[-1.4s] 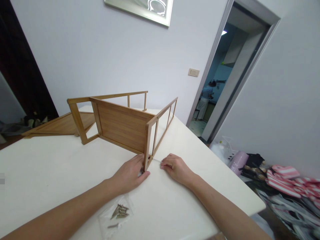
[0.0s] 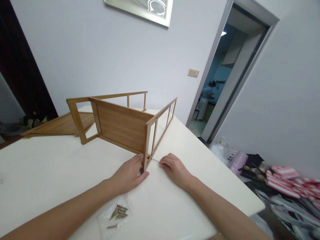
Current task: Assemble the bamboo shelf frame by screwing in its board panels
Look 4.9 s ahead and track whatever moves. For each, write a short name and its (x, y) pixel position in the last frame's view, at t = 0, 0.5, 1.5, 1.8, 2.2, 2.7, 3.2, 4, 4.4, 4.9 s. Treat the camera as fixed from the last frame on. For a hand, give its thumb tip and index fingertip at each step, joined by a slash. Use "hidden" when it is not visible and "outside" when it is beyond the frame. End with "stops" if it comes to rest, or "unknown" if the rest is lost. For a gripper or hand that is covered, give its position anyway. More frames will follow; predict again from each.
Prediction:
metal hex key: (157, 161) (158, 161) (158, 161) (158, 161) (158, 161) (158, 161) (157, 160) (160, 161) (162, 156) (158, 162)
right hand: (162, 164)/(159, 166) (164, 159)/(161, 157) (165, 161)/(163, 161) (165, 160)/(163, 162) (164, 159)/(163, 161) (163, 160)/(164, 164) (163, 163)/(159, 162) (167, 162)/(164, 165) (165, 161)/(163, 162) (164, 163)/(163, 165)

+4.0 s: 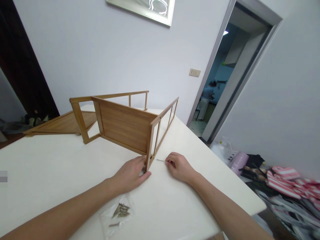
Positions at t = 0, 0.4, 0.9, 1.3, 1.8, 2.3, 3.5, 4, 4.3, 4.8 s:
right hand: (169, 162)/(165, 165) (167, 161)/(165, 162) (166, 163)/(165, 165) (167, 163)/(161, 162) (166, 163)/(165, 162) (165, 162)/(163, 165) (164, 163)/(162, 169) (164, 163)/(160, 165) (164, 163)/(159, 165) (165, 160)/(162, 161)

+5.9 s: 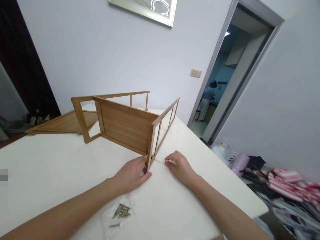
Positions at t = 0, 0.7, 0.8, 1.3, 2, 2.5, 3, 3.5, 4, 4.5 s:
left hand: (149, 171)/(152, 163) (149, 172)/(152, 165) (149, 172)/(152, 165) (149, 172)/(152, 166) (150, 172)/(152, 169) stops

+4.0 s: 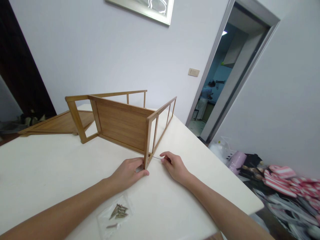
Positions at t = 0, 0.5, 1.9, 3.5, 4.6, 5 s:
metal hex key: (158, 158) (157, 158) (167, 119) (169, 131) stops
bamboo shelf frame with panel: (124, 126) (124, 126) (122, 131) hidden (126, 132) (125, 133)
left hand: (146, 170)/(148, 167) (146, 170)/(148, 168) (144, 176)/(140, 178) unknown
right hand: (164, 159)/(160, 157) (164, 160)/(160, 161) (166, 133)/(163, 125) (180, 135)/(175, 132) (179, 139)/(176, 130) (180, 135)/(179, 128)

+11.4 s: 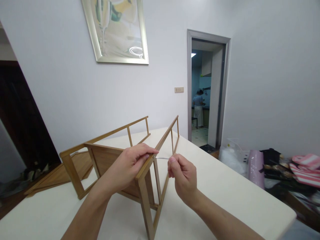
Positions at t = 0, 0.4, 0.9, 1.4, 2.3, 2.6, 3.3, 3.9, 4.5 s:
metal hex key: (162, 158) (162, 159) (163, 159) (163, 159) (163, 158) (163, 159) (162, 160) (168, 220) outside
bamboo shelf frame with panel: (123, 172) (124, 172) (123, 172) (123, 172) (124, 172) (124, 171) (124, 167) (119, 163) (120, 176)
left hand: (149, 154)/(159, 154) (149, 154)/(160, 155) (149, 154)/(160, 154) (149, 154)/(160, 154) (150, 154)/(159, 155) (149, 154)/(159, 155) (148, 153)/(160, 154) (146, 152)/(155, 151) (152, 224)/(151, 207)
right hand: (172, 157)/(171, 171) (173, 161)/(168, 160) (173, 170)/(167, 159) (173, 166)/(167, 160) (170, 151)/(170, 161) (171, 153)/(170, 161) (168, 153)/(173, 161) (173, 220)/(178, 236) outside

